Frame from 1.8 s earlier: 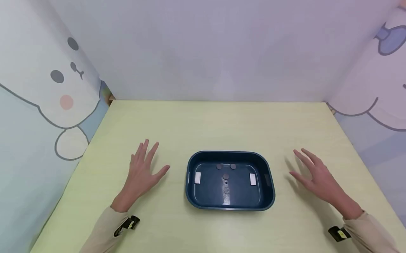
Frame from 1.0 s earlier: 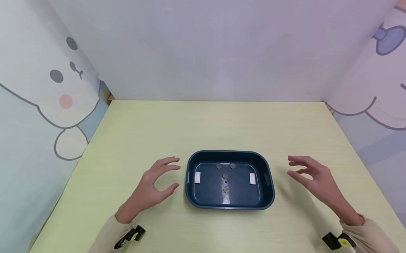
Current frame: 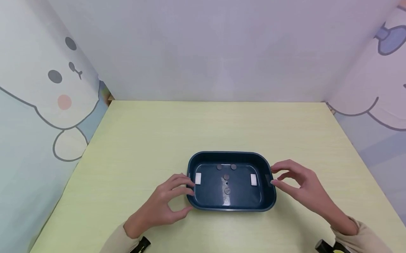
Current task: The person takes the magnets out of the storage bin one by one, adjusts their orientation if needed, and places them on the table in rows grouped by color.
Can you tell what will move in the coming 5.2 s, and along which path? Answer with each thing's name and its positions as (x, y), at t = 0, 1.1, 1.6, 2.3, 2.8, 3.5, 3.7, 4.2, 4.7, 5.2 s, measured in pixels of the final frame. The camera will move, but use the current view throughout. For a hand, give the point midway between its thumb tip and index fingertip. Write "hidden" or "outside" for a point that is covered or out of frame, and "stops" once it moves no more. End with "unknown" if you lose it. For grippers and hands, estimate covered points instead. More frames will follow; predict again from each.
right hand: (275, 178) (252, 184) (245, 187) (236, 188) (229, 191) (226, 194) (226, 195) (226, 196) (229, 194) (233, 191)

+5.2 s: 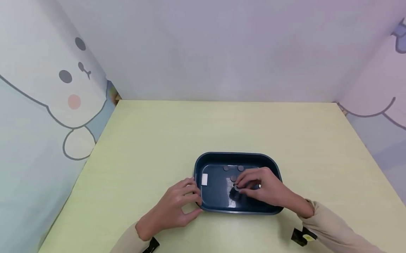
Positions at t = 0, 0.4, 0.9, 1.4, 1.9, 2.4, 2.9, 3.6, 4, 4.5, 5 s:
round dark gray magnet: (237, 188) (242, 187) (249, 182) (256, 176) (263, 172) (271, 169) (275, 165) (280, 159) stops
right hand: (240, 193) (244, 191) (251, 186) (258, 180) (265, 176) (274, 173) (278, 168) (282, 163) stops

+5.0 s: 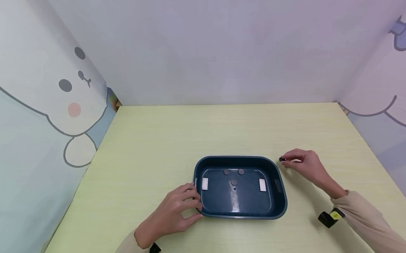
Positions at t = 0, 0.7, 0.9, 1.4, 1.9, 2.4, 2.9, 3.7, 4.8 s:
right hand: (284, 162) (284, 163) (283, 163) (283, 164) (283, 164) (284, 161) (285, 161) (281, 161) (270, 164)

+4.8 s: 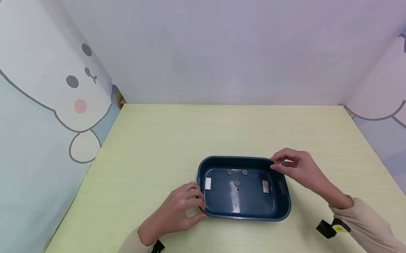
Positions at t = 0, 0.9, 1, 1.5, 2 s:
right hand: (275, 165) (261, 171) (260, 171) (255, 175) (247, 176)

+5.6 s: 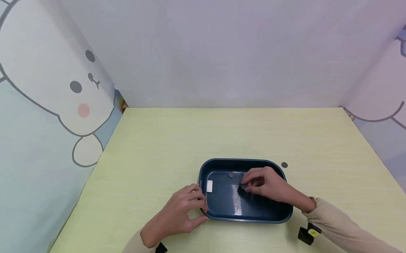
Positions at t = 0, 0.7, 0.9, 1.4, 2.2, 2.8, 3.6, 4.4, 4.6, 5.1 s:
round dark gray magnet: (244, 186) (250, 187) (253, 186) (259, 184) (274, 179) (282, 178) (287, 176) (294, 174) (296, 172) (298, 168)
right hand: (246, 190) (252, 190) (256, 189) (262, 187) (278, 182) (287, 181) (292, 179) (299, 177) (302, 175) (304, 171)

